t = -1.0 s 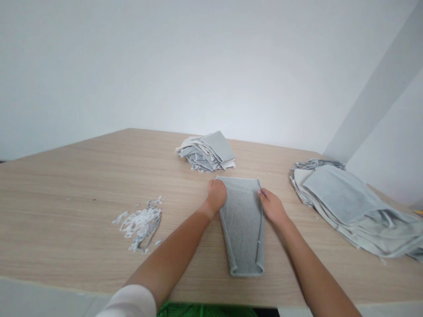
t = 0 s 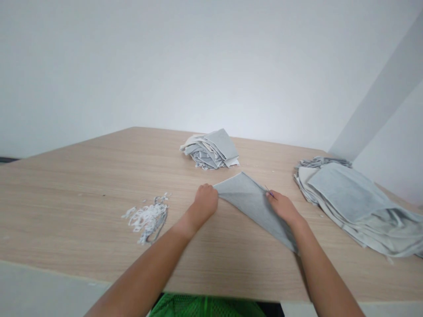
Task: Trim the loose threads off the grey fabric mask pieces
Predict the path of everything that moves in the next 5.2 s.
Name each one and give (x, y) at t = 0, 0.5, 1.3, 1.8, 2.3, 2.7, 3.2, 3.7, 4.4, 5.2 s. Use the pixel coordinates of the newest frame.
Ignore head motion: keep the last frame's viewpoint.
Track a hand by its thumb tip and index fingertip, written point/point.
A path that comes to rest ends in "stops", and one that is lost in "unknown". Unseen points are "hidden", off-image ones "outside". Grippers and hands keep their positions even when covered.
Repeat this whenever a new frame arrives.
grey fabric mask piece: (256, 204) (248, 212) (242, 208) (241, 212) stops
purple thread snips: (270, 194) (257, 193) (242, 184) (228, 187) (228, 187) (228, 186) stops
left hand: (214, 197)/(215, 200) (224, 227)/(223, 233) (221, 191)/(222, 188) (215, 192)/(219, 184) (216, 187)/(219, 184) (219, 184)/(219, 185) (220, 182)/(220, 185) stops
right hand: (267, 195)/(266, 200) (254, 195)/(255, 202) (238, 186)/(237, 188) (224, 190)/(226, 189) (226, 190)/(225, 188) (226, 188)/(224, 190) (224, 184)/(224, 189) (226, 181)/(226, 184) (225, 183)/(226, 184) (226, 182)/(223, 186)

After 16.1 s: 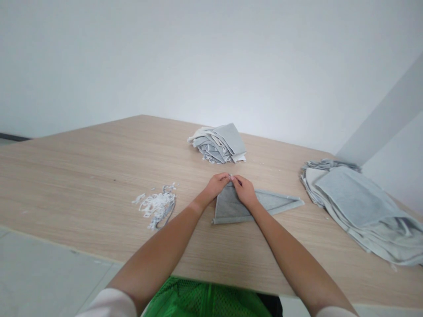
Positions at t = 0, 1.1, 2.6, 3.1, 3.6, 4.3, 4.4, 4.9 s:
grey fabric mask piece: (245, 209) (245, 207) (244, 209) (237, 221) (232, 229) (226, 234) (224, 235) (227, 234)
purple thread snips: (238, 180) (239, 178) (246, 176) (251, 175) (257, 175) (252, 174) (248, 175) (240, 177)
left hand: (232, 178)/(231, 184) (232, 176)/(230, 182) (235, 189)/(230, 192) (232, 193)/(228, 191) (218, 200)/(221, 199) (229, 191)/(228, 194) (229, 191)/(229, 193) (226, 192)/(230, 191)
right hand: (232, 178)/(229, 182) (239, 174)/(235, 181) (243, 173)/(241, 177) (249, 172)/(249, 177) (257, 172)/(255, 179) (251, 172)/(249, 178) (246, 172)/(243, 177) (237, 179)/(240, 179)

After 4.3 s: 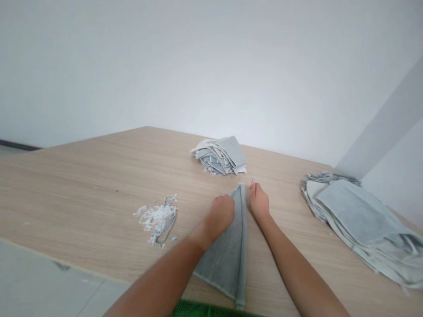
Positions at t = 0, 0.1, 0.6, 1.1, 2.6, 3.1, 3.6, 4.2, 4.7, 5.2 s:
grey fabric mask piece: (228, 250) (226, 250) (230, 250) (231, 250) (223, 214) (224, 216) (227, 220) (230, 206) (223, 202) (227, 211)
purple thread snips: (254, 187) (250, 187) (242, 189) (249, 194) (260, 196) (268, 191) (267, 194) (274, 197) (275, 200) (278, 199)
left hand: (231, 204)/(230, 207) (232, 204)/(231, 206) (229, 205)/(233, 204) (226, 212)/(226, 213) (218, 204)/(219, 205) (221, 209)/(229, 206) (223, 212)/(229, 206) (221, 204)/(226, 202) (252, 216)/(258, 213) (271, 213)/(270, 215)
right hand: (253, 185)/(251, 190) (249, 185)/(245, 189) (239, 192)/(242, 191) (248, 196)/(247, 197) (259, 199)/(261, 206) (259, 195)/(259, 194) (262, 197)/(263, 199) (267, 204)/(270, 204) (268, 203)/(273, 210) (271, 201)/(274, 210)

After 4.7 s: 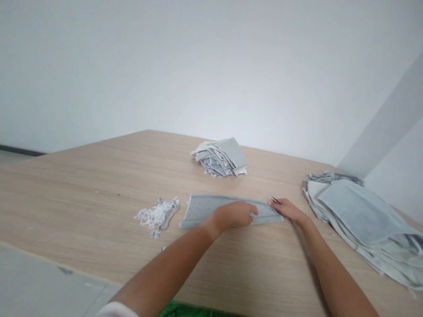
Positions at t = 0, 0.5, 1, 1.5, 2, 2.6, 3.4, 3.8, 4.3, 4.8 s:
grey fabric mask piece: (223, 204) (227, 213) (230, 212) stops
purple thread snips: (276, 201) (279, 201) (280, 200) (282, 201) (283, 201) (285, 199) (283, 199) (283, 200) (280, 200) (277, 199)
left hand: (252, 218)/(258, 215) (272, 214)/(270, 217) (270, 207)/(268, 203) (270, 210)/(269, 206) (267, 204)/(267, 203) (269, 202)/(268, 206) (269, 201)/(269, 203) (267, 201)/(267, 202) (267, 199)/(267, 203) (266, 198)/(266, 199)

